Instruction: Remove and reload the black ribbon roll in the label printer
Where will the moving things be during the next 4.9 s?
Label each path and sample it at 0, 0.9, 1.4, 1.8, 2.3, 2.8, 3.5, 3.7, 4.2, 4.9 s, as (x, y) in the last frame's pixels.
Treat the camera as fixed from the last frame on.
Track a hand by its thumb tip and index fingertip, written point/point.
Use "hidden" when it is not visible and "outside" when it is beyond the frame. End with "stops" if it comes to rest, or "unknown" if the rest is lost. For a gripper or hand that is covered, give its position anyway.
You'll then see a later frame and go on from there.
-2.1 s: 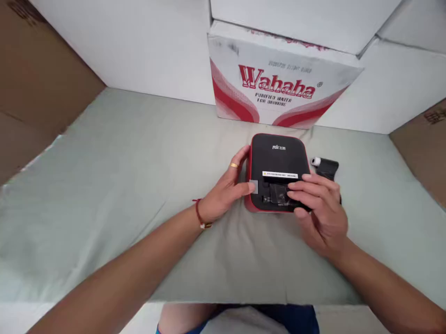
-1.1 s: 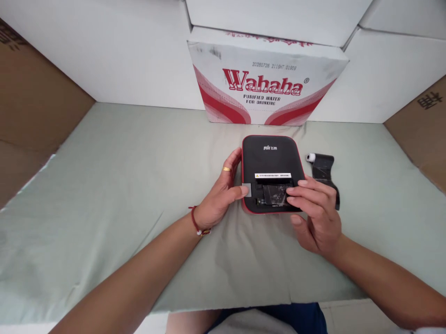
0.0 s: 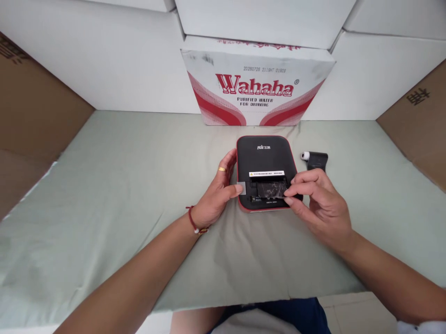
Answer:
black ribbon roll with white core: (270, 190) (270, 192) (270, 191) (270, 191) (270, 191) (269, 193) (267, 174) (269, 175) (267, 174) (270, 191)
left hand: (243, 186)/(239, 149) (243, 186)/(239, 150) (242, 185)/(239, 150) (242, 186)/(239, 150) (243, 186)/(239, 150) (244, 186)/(236, 151) (232, 184)/(230, 159) (253, 215)/(261, 196) (251, 208)/(275, 205) (251, 209)/(276, 205)
right hand: (287, 196)/(285, 197) (288, 197)/(285, 203) (289, 197)/(286, 202) (289, 197)/(286, 202) (288, 198)/(286, 203) (288, 197)/(286, 204) (287, 208)/(282, 209) (284, 212)/(278, 209) (324, 100)/(301, 102) (291, 180)/(270, 174)

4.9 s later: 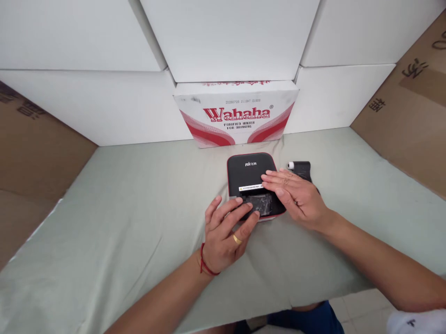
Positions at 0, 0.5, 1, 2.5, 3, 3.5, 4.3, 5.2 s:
black ribbon roll with white core: (258, 203) (256, 204) (257, 205) (251, 186) (304, 217) (293, 221) stops
black ribbon roll with white core: (301, 170) (301, 170) (301, 170) (301, 170) (301, 170) (303, 172) (327, 174) (255, 183)
left hand: (244, 222)/(263, 215) (244, 224)/(262, 217) (230, 201)/(223, 174) (234, 197)/(229, 174) (233, 197)/(229, 173) (233, 197)/(229, 174) (233, 196)/(230, 175) (239, 220)/(230, 193)
right hand: (275, 191)/(256, 188) (270, 215)/(257, 205) (271, 222)/(258, 211) (260, 181)/(255, 178) (308, 206)/(307, 200) (298, 165)/(293, 162) (310, 170)/(315, 170) (250, 175)/(246, 169)

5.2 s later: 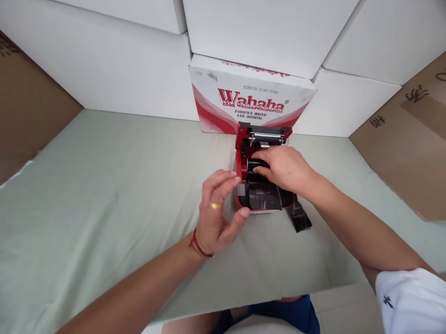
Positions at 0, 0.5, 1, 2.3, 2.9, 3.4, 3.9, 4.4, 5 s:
black ribbon roll with white core: (259, 175) (259, 173) (258, 173) (262, 179) (270, 192) (274, 196) (279, 193) (266, 172) (253, 174)
left hand: (245, 208)/(241, 179) (251, 210)/(261, 201) (252, 209)/(262, 202) (250, 211)/(266, 205) (246, 211)/(265, 208) (226, 188)/(219, 170) (241, 190)/(232, 159) (241, 192)/(230, 155) (242, 188)/(236, 160)
right hand: (256, 167)/(251, 160) (255, 165)/(249, 157) (269, 163)/(262, 167) unknown

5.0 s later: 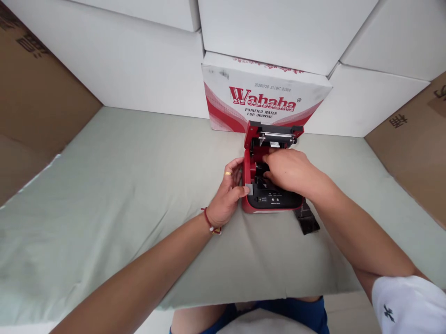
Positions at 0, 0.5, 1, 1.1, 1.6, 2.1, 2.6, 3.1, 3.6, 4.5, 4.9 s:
black ribbon roll with white core: (307, 218) (307, 218) (306, 202) (328, 203) (272, 171) (270, 177) (272, 187) (275, 193) (274, 196) (272, 180) (265, 177)
black ribbon roll with white core: (263, 173) (329, 198) (334, 230) stops
left hand: (251, 187)/(245, 158) (250, 188)/(244, 159) (250, 187)/(245, 159) (249, 187)/(245, 159) (257, 209)/(257, 181) (262, 215)/(280, 199) (264, 213)/(286, 212) (263, 210)/(279, 209) (250, 199)/(255, 182) (248, 187)/(238, 154) (250, 188)/(244, 161)
right hand: (268, 171)/(267, 168) (329, 189)/(331, 187) (305, 196)/(296, 192) (327, 203)/(315, 197) (274, 169)/(265, 163) (284, 145)/(278, 149) (301, 163)/(285, 154) (291, 187)/(281, 180) (289, 203)/(279, 196) (290, 209)/(277, 207) (273, 166)/(269, 170)

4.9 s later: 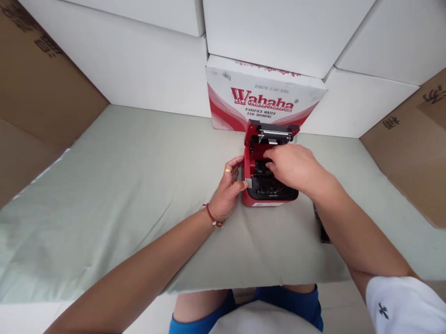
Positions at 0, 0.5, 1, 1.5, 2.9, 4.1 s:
black ribbon roll with white core: (263, 173) (307, 170) (289, 210) stops
black ribbon roll with white core: (323, 229) (323, 229) (323, 200) (331, 205) (260, 167) (270, 190)
left hand: (249, 183)/(243, 158) (249, 182)/(244, 157) (249, 182)/(244, 158) (249, 182)/(244, 158) (248, 182)/(245, 159) (253, 207)/(274, 204)
right hand: (271, 162)/(267, 166) (307, 172)/(298, 161) (322, 186)/(316, 183) (328, 198)/(321, 189) (266, 161)/(261, 160) (288, 182)/(278, 177)

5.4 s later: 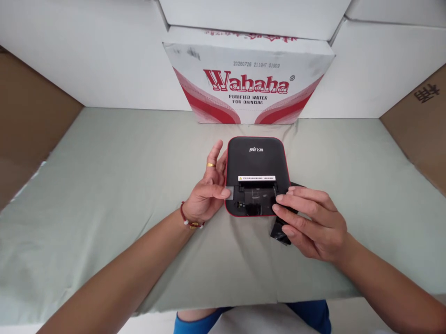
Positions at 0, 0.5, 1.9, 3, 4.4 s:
black ribbon roll with white core: (282, 229) (282, 229) (328, 185) (253, 182) (254, 203)
black ribbon roll with white core: (259, 199) (247, 178) (316, 235) stops
left hand: (232, 194)/(225, 141) (225, 171)/(229, 153) (225, 183)/(218, 182) (248, 216)/(260, 211) (227, 203)/(221, 178)
right hand: (286, 222)/(267, 213) (259, 165)/(258, 169) (322, 193)/(313, 178) (260, 148)/(257, 152) (274, 215)/(263, 203)

